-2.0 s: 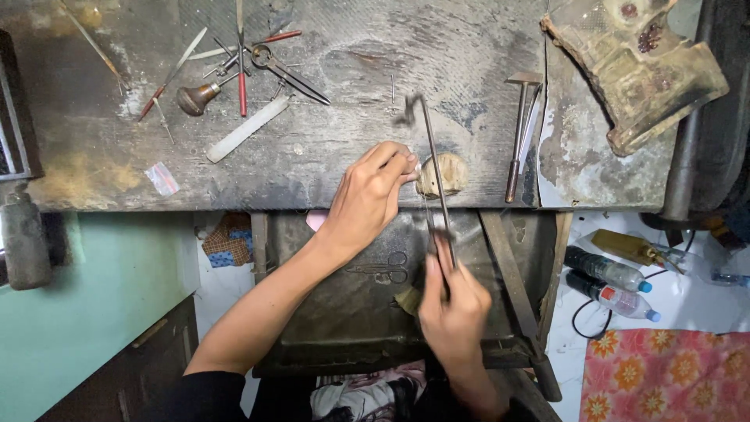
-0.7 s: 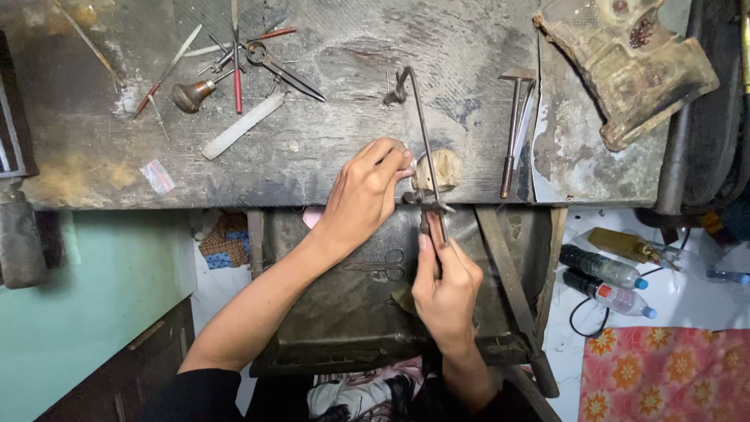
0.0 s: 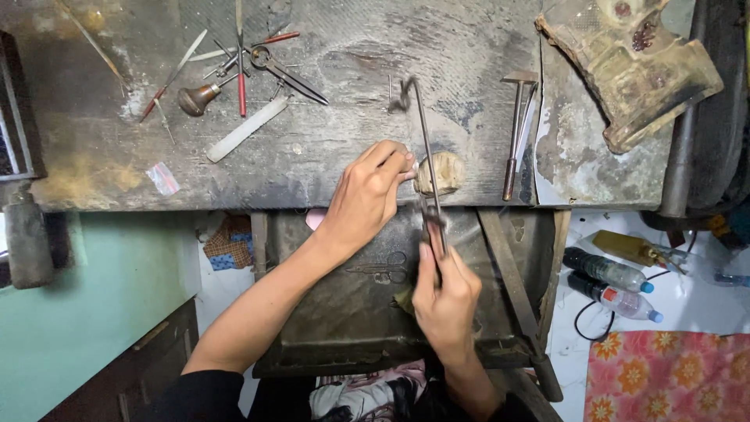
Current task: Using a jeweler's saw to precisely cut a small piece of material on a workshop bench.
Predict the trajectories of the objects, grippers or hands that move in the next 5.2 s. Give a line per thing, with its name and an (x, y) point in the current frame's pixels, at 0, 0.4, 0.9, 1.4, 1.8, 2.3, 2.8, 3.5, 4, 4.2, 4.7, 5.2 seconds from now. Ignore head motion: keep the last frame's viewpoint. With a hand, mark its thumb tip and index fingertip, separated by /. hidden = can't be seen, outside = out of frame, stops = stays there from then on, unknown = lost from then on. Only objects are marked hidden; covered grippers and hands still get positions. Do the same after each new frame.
jeweler's saw: (431, 173) (439, 194) (441, 187) (435, 181) (433, 180) (435, 193) (430, 166) (440, 186) (436, 183) (433, 182) (439, 196) (431, 172)
right hand: (423, 252)/(424, 232) (431, 271)/(435, 247) (433, 264)/(439, 242) (430, 259)/(433, 236) (428, 256)/(432, 235) (435, 269)/(437, 246) (430, 241)/(428, 219) (437, 263)/(440, 242) (429, 258)/(433, 237) (425, 258)/(431, 236) (432, 268)/(432, 247) (427, 244)/(425, 222)

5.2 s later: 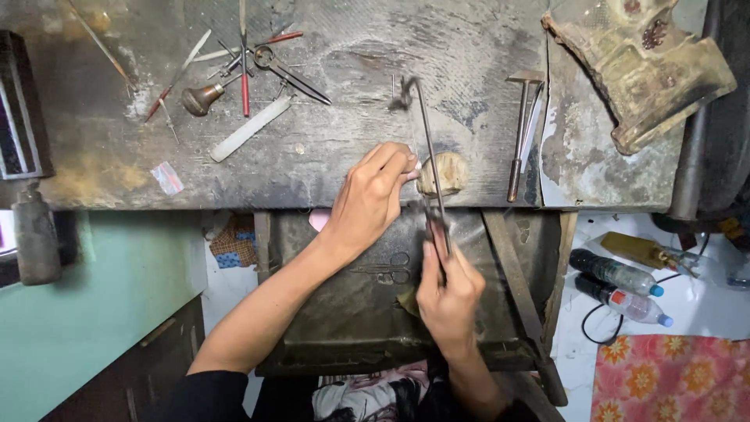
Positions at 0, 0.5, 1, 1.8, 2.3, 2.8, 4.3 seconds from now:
jeweler's saw: (435, 172) (443, 198) (446, 191) (439, 189) (436, 181) (435, 194) (438, 188)
right hand: (430, 245)/(428, 223) (434, 269)/(438, 248) (439, 269)/(445, 248) (432, 264)/(436, 242) (430, 249)/(428, 233) (427, 265)/(429, 251) (432, 262)/(438, 242)

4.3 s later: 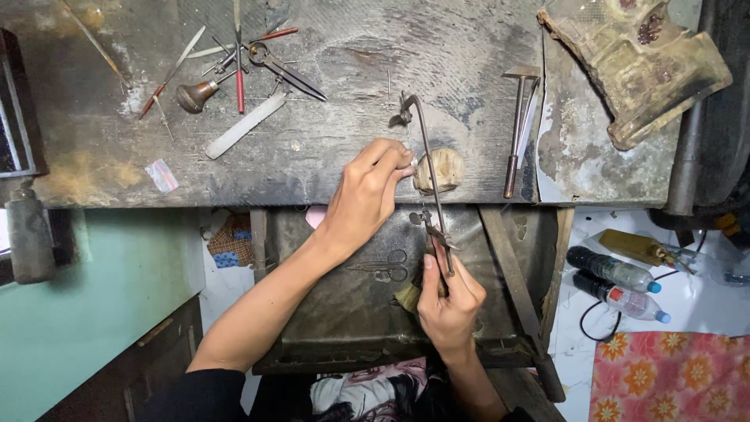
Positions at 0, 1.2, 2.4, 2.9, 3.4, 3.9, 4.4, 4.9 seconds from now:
jeweler's saw: (435, 186) (433, 179) (434, 185) (432, 178) (438, 196) (444, 192) (434, 183) (429, 165)
right hand: (429, 260)/(434, 241) (428, 254)/(427, 229) (428, 260)/(432, 239) (429, 250)/(429, 230) (432, 272)/(438, 252) (435, 267)/(440, 247) (428, 259)/(432, 238) (428, 241)/(425, 222)

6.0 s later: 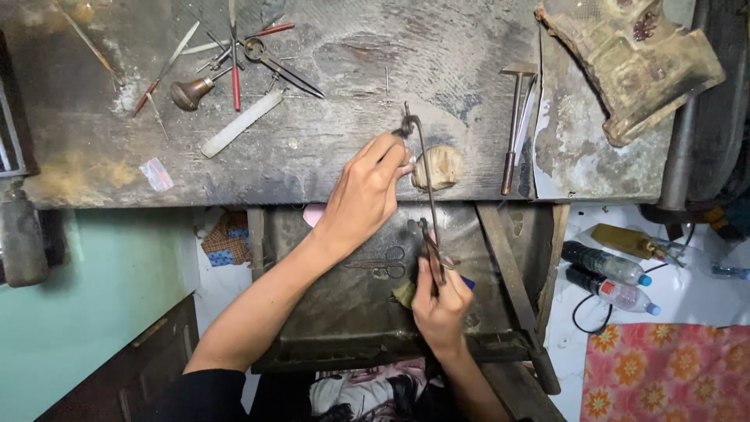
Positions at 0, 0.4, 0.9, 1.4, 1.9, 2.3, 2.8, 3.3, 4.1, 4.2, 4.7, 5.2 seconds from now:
jeweler's saw: (430, 199) (432, 190) (472, 209) (509, 216) (513, 211) (510, 213) (512, 215) (512, 213) (506, 220) (500, 223) (430, 234) (407, 234)
small silver ring: (411, 161) (412, 160) (412, 159) (410, 162) (390, 169) (392, 182) stops
white wax candle stick: (243, 123) (243, 123) (243, 123) (243, 123) (243, 123) (243, 123) (243, 123) (243, 123) (243, 120) (248, 121) (390, 261) (384, 256)
left hand: (401, 162)/(403, 168) (411, 163)/(403, 172) (412, 165)/(406, 166) (411, 167)/(414, 158) (396, 174)/(401, 161) (413, 245)/(406, 244) (418, 265)/(422, 249) (424, 268)/(434, 249) (228, 134)/(222, 122) (231, 140)/(232, 129) (381, 270)/(395, 256) (376, 267)/(386, 249)
right hand: (421, 264)/(427, 246) (422, 251)/(424, 233) (443, 258)/(453, 242) (458, 263)/(474, 245) (461, 261)/(475, 246) (460, 266)/(472, 251) (453, 267)/(469, 254) (456, 267)/(473, 250) (455, 292)/(495, 271) (451, 296)/(490, 274) (416, 300)/(432, 283) (407, 302)/(415, 293)

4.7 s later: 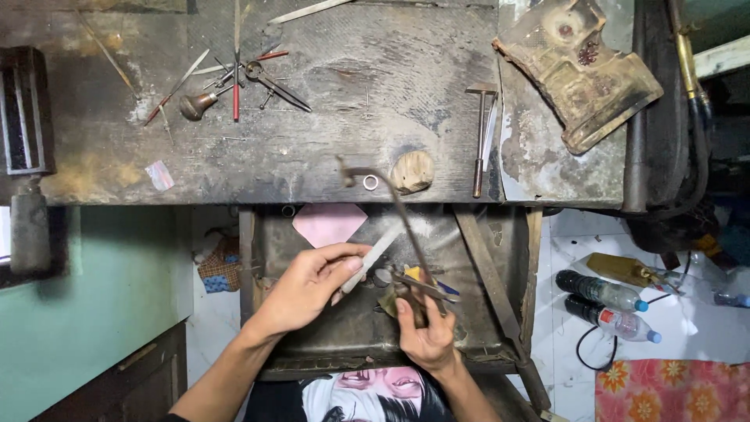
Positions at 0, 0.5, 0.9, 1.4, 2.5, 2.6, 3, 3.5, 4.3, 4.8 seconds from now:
jeweler's saw: (410, 240) (390, 242) (386, 242) (470, 216) (437, 194) (433, 190) (436, 184) (434, 182) (422, 178) (422, 200)
small silver ring: (370, 182) (370, 182) (370, 182) (370, 182) (389, 167) (390, 167) (396, 179) (391, 177) stops
white wax candle stick: (369, 259) (364, 254) (314, 207) (246, 147) stops
left hand: (359, 265)/(374, 254) (355, 263)/(366, 248) (304, 218)/(314, 199) (370, 201)/(376, 177) (392, 170)/(390, 162) (392, 169)/(390, 163) (394, 179)/(397, 175) (390, 178)/(394, 172) stops
right hand: (398, 305)/(413, 287) (390, 310)/(397, 300) (391, 308)/(403, 293) (431, 292)/(456, 274) (417, 273)/(422, 261) (419, 265)/(419, 261) (411, 257)/(423, 234) (404, 254)/(415, 231) (397, 250)/(407, 229) (393, 270)/(404, 247)

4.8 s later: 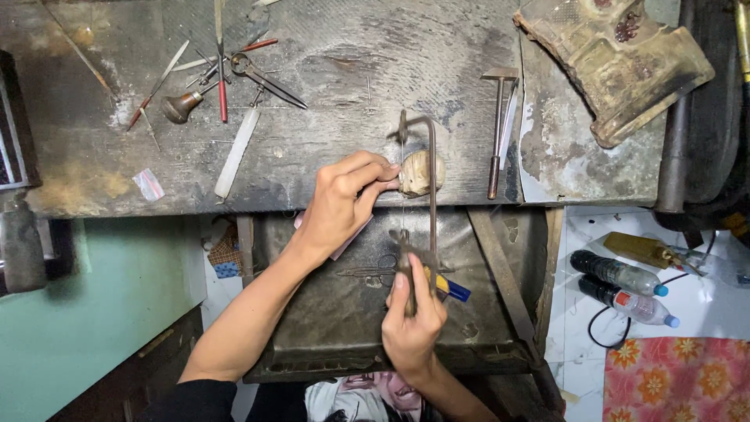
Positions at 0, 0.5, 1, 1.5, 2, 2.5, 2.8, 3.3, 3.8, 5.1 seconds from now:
jeweler's saw: (431, 204) (435, 173) (433, 211) (436, 171) (434, 212) (437, 175) (436, 220) (436, 208) (433, 187) (432, 190)
right hand: (401, 280)/(412, 255) (400, 256)/(410, 228) (397, 290)/(411, 264) (402, 256)/(412, 226) (398, 288)/(411, 261) (401, 260)/(412, 230) (400, 297)/(412, 270) (403, 288)/(414, 259) (400, 273)/(410, 244) (396, 275)/(408, 247)

